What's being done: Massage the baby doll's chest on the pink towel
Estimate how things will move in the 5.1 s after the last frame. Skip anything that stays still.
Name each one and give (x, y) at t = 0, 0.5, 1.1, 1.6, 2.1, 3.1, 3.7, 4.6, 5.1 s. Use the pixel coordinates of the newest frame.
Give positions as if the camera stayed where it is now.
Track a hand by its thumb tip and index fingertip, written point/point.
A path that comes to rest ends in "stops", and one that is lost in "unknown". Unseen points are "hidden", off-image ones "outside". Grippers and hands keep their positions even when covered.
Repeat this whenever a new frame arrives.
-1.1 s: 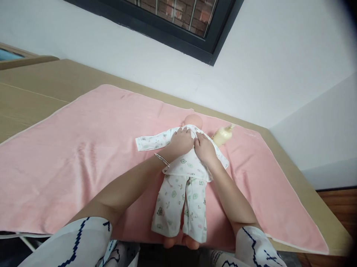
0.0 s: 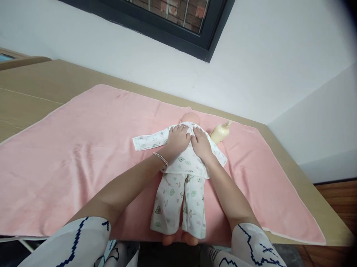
left hand: (187, 133)/(188, 129) (186, 133)/(189, 130) (190, 138)/(195, 132) (186, 138)/(189, 136) (187, 134)/(186, 127) (188, 134)/(188, 127) (185, 134)/(188, 126) (186, 134)/(187, 127) (214, 113)/(224, 119)
right hand: (193, 135)/(192, 127) (192, 135)/(192, 127) (192, 136)/(189, 129) (193, 137)/(189, 132) (189, 140)/(188, 131) (193, 135)/(193, 127) (193, 135)/(191, 127) (197, 137)/(190, 127) (227, 132)/(226, 117)

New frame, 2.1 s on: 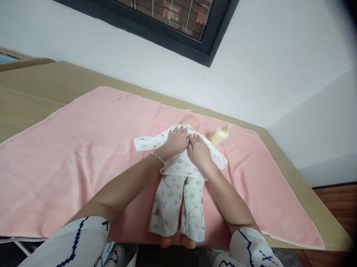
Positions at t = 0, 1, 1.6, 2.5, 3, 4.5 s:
left hand: (187, 136)/(186, 130) (188, 137)/(188, 130) (185, 137)/(188, 129) (186, 137)/(187, 130) (214, 117)/(223, 123) (183, 121)/(197, 122)
right hand: (189, 143)/(188, 134) (193, 138)/(193, 130) (193, 138)/(191, 130) (197, 140)/(190, 130) (226, 136)/(225, 120) (218, 130)/(215, 121)

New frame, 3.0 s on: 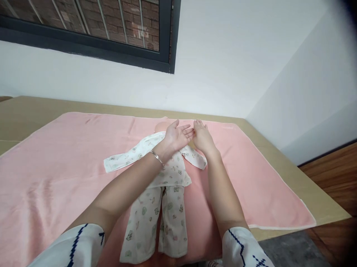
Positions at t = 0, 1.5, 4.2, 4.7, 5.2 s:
left hand: (179, 120)/(192, 124) (136, 132)/(155, 129) unknown
right hand: (197, 135)/(194, 120) (181, 132)/(179, 124) unknown

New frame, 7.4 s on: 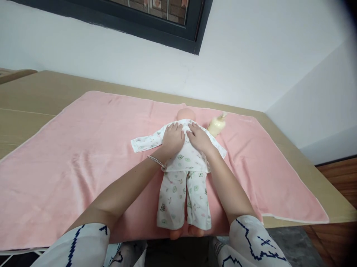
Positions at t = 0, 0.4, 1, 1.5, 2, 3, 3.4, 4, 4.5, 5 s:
right hand: (188, 131)/(188, 124) (189, 134)/(187, 133) (190, 131)/(189, 131) (189, 129)/(189, 132) (189, 130)/(189, 131) (189, 131)/(190, 125) (188, 134)/(187, 134) (188, 133)/(187, 131) (187, 133)/(186, 129) (188, 132)/(189, 125)

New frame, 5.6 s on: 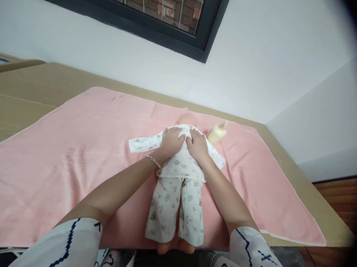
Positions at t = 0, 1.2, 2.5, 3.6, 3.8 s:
left hand: (183, 134)/(183, 131) (181, 131)/(184, 129) (207, 117)/(218, 122) (179, 118)/(205, 124) (174, 114)/(203, 119)
right hand: (189, 137)/(190, 130) (187, 138)/(187, 128) (223, 131)/(219, 122) (172, 170)/(174, 135) (158, 211)/(168, 162)

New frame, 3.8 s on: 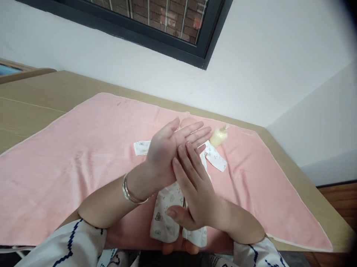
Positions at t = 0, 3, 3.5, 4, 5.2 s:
baby doll in white patterned pajamas: (175, 189) (175, 189) (175, 189) (175, 189) (191, 173)

